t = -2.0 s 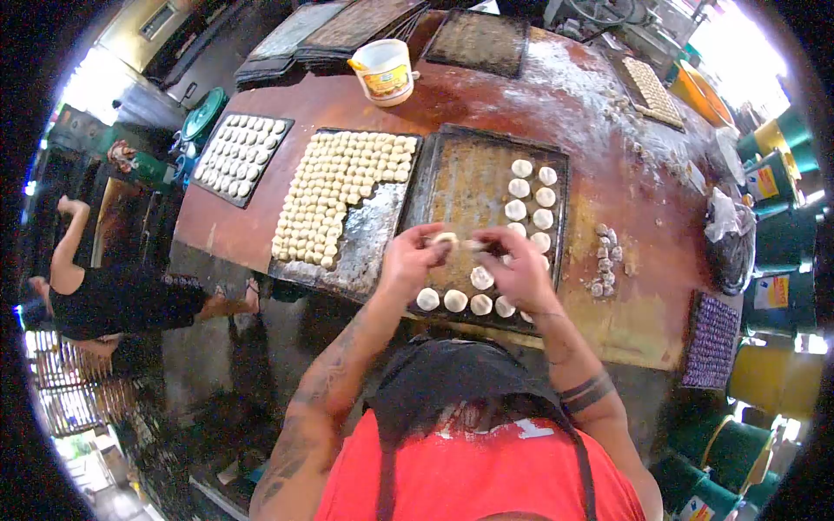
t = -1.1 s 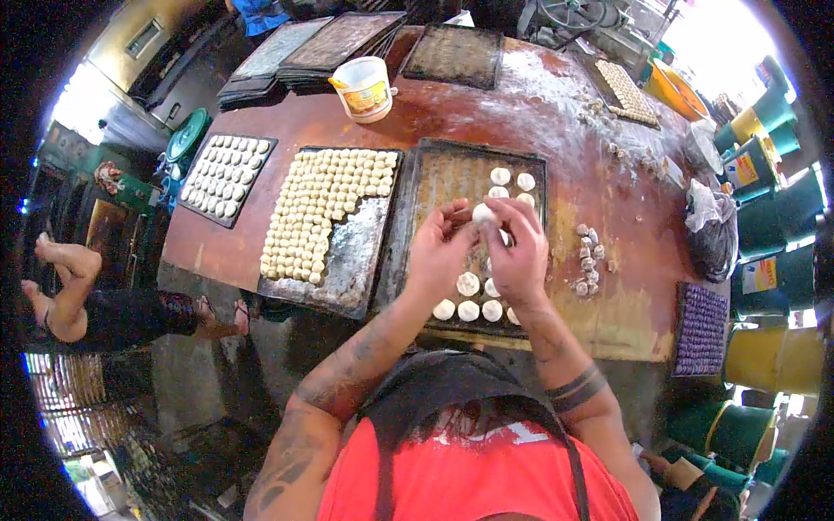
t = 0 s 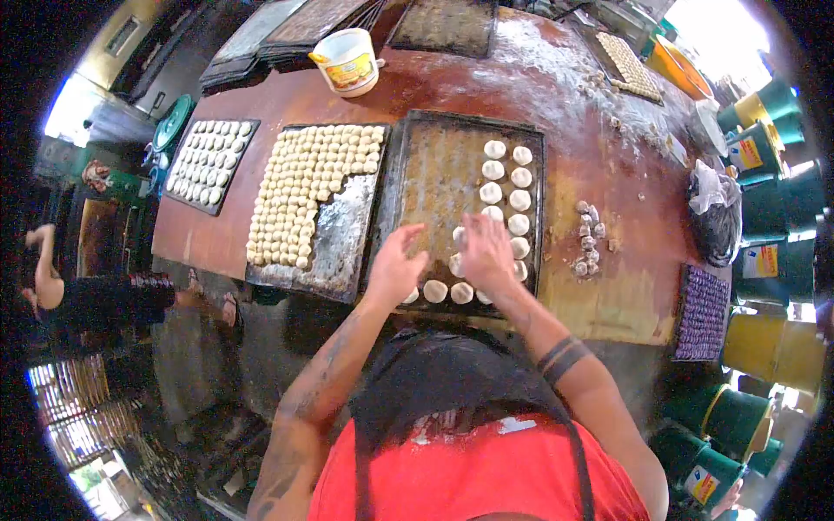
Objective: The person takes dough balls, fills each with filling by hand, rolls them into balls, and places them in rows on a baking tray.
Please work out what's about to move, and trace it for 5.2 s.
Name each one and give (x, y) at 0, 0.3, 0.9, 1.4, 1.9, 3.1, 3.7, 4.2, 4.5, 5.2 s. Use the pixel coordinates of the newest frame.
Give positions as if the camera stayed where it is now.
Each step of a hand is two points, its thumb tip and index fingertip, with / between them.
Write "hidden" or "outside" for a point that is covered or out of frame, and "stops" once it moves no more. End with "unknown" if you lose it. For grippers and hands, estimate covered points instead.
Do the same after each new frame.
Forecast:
dough ball: hidden hidden (415, 228) (467, 211) (462, 196) (463, 214) stops
dough ball: hidden hidden hidden hidden hidden hidden (336, 236) (452, 201) (482, 184) (477, 221)
left hand: (422, 254)/(418, 227) (396, 277)/(395, 267) (410, 225)/(411, 217) (459, 215)/(458, 192) (460, 200)/(458, 185) (430, 275)/(427, 260) (339, 237)/(333, 236) (447, 205)/(448, 190) (468, 193)/(464, 184) (480, 225)/(484, 214)
right hand: (464, 247)/(468, 222) (550, 221)/(548, 210) (454, 237)/(460, 218) (465, 219)/(464, 203) (471, 216)/(466, 190) (480, 222)/(479, 205) (545, 221)/(542, 230) (458, 212)/(459, 191) (474, 192)/(475, 185) (455, 229)/(469, 210)

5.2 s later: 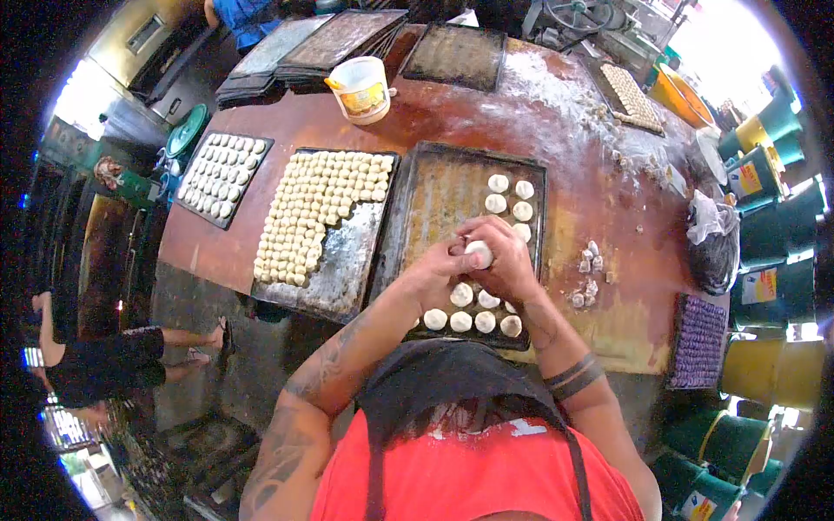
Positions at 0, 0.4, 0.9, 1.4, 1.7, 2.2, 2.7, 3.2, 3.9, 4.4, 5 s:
dough ball: (478, 254) (462, 235) (466, 220) stops
dough ball: hidden hidden hidden (356, 210) (455, 220) (484, 210) (476, 224) (463, 225) (469, 198) stops
dough ball: hidden hidden hidden hidden hidden hidden hidden hidden hidden (455, 236) (475, 236)
floured filling lump: hidden hidden hidden (565, 236) (460, 231) hidden hidden hidden hidden hidden hidden
floured filling lump: hidden hidden hidden hidden hidden hidden hidden hidden hidden (541, 240) (475, 247)
left hand: (481, 258)/(484, 247) (455, 259)/(446, 226) (427, 259)/(425, 253) (358, 213)/(354, 205) (453, 226)/(451, 214) (470, 217)/(471, 202) (475, 226)/(473, 211) (460, 234)/(451, 216) (339, 213)/(343, 206) (456, 238)/(454, 224) (472, 238)/(473, 224)
right hand: (457, 260)/(470, 243) (464, 239)/(466, 232) (498, 228)/(499, 211) (565, 234)/(569, 224) (455, 229)/(461, 213) (478, 218)/(481, 205) (459, 235)/(465, 211) (461, 232)/(468, 220) (505, 200)/(511, 185) (534, 237)/(549, 224) (479, 240)/(478, 228)

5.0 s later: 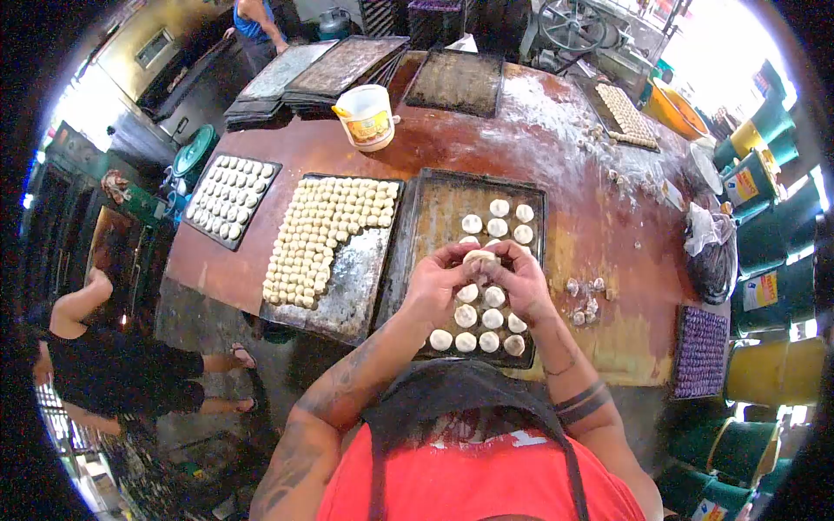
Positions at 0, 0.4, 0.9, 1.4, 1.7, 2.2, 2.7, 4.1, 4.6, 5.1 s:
dough ball: (478, 259) (472, 232) (484, 255) (476, 203) stops
dough ball: hidden hidden hidden hidden hidden (453, 249) (478, 256) (439, 314) stops
floured filling lump: hidden hidden hidden hidden hidden (532, 259) (479, 268) hidden hidden hidden
left hand: (476, 261)/(477, 248) (468, 238)/(466, 223) (479, 254)/(479, 250) (419, 253)/(416, 227) (344, 238)/(345, 230) (454, 253)/(451, 242) (471, 262)/(470, 249) (412, 298)/(396, 273) (352, 228)/(358, 225) (457, 279)/(457, 270)
right hand: (482, 262)/(481, 251) (476, 245)/(477, 237) (467, 258)/(476, 243) (481, 204)/(481, 193) (471, 220)/(474, 199) (529, 264)/(534, 248) (478, 270)/(483, 253) (448, 318)/(444, 304) (563, 308)/(568, 290) (461, 287)/(466, 274)

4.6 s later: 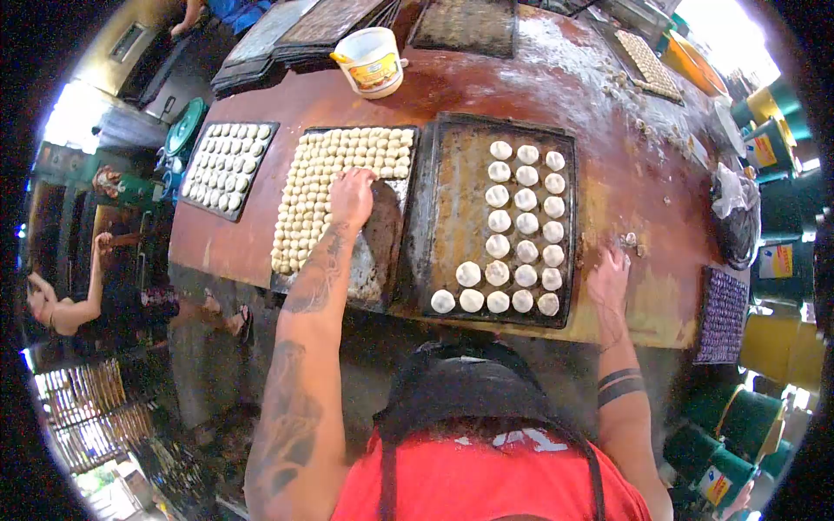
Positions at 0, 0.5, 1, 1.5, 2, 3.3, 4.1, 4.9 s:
dough ball: hidden (488, 233) (514, 221) (486, 222) (466, 235) (442, 277) stops
dough ball: hidden hidden hidden hidden hidden (455, 224) (504, 212) (482, 222)
left hand: (364, 182)/(370, 179) (490, 235)/(489, 225) (503, 231)/(504, 219) (485, 226)/(483, 212) (459, 242)/(461, 229) (452, 221)/(448, 215) (492, 224)/(486, 214) (483, 232)/(479, 214)
right hand: (596, 263)/(601, 245) (498, 246)/(503, 232) (511, 232)/(510, 216) (501, 239)/(498, 218) (459, 263)/(463, 240) (510, 241)/(519, 223) (513, 223)/(512, 202) (479, 242)/(485, 214)

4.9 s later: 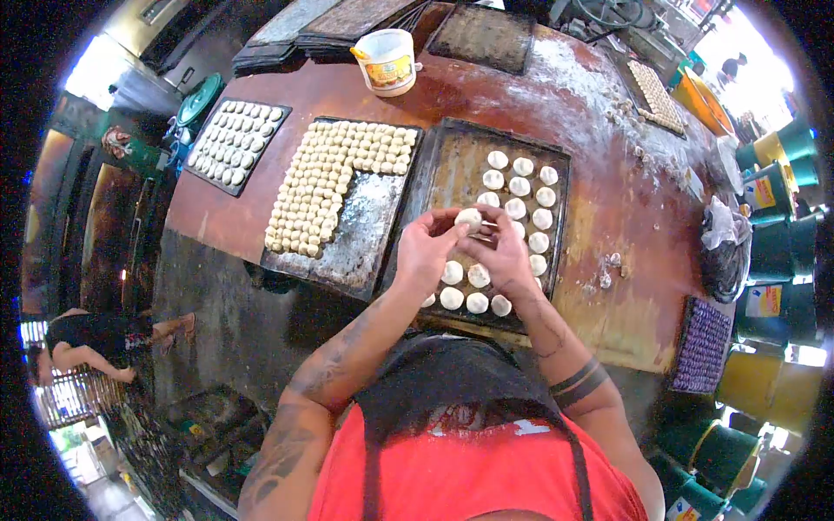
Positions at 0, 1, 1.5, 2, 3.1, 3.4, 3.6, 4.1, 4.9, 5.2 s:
dough ball: (469, 220) (454, 245) stops
dough ball: hidden hidden (457, 231) (485, 209) (431, 245) stops
dough ball: hidden hidden hidden hidden hidden hidden hidden (430, 210) (507, 218) (489, 210)
left hand: (469, 230)/(467, 214) (344, 185)/(340, 180) (458, 233)/(461, 223) (475, 211)/(472, 203) (430, 261)/(416, 230) (385, 243)/(380, 229) (358, 196)/(359, 192) (432, 214)/(431, 203) (493, 221)/(494, 209) (492, 219)/(490, 207)
right hand: (464, 239)/(473, 214) (591, 280)/(599, 271) (463, 239)/(461, 225) (483, 218)/(483, 206) (434, 240)/(436, 235) (425, 263)/(428, 241) (465, 239)/(470, 226) (577, 255)/(581, 245) (501, 222)/(503, 207) (501, 228)/(497, 214)

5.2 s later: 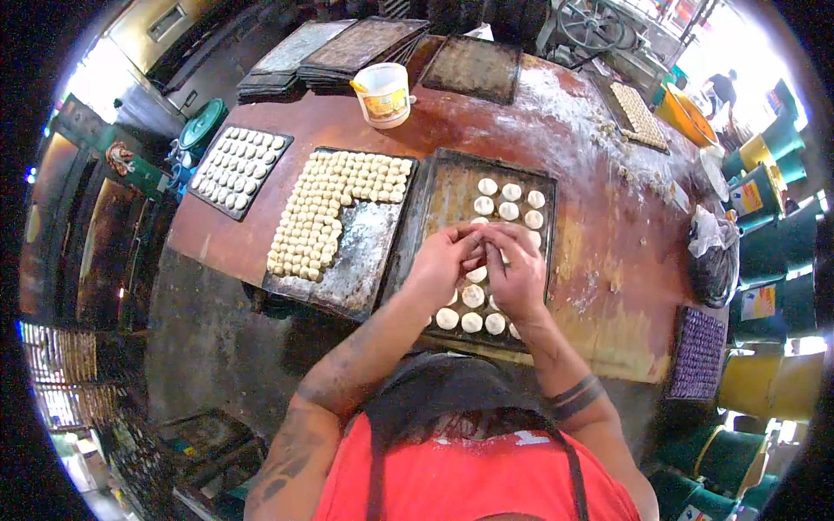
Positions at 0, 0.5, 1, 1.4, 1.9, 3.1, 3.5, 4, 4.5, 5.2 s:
dough ball: (480, 231) (489, 261) (454, 245) (454, 246) (454, 246) hidden hidden hidden hidden hidden
bunch of floured filling lumps: hidden hidden hidden hidden (600, 132) (600, 132) (600, 132) (583, 118) (578, 215) (579, 246)
left hand: (482, 238)/(480, 228) (483, 259)/(488, 252) (400, 274)/(385, 244) (404, 265)/(403, 247) (397, 258)/(387, 247) (395, 266)/(381, 242) stops
right hand: (491, 246)/(487, 233) (466, 266)/(477, 242) (463, 245)/(461, 233) (489, 218)/(492, 204) (600, 253)/(592, 254) (651, 176)/(655, 169) (617, 138)/(625, 132) (580, 112)/(586, 106) (586, 204)/(581, 198) (596, 237)/(594, 225)

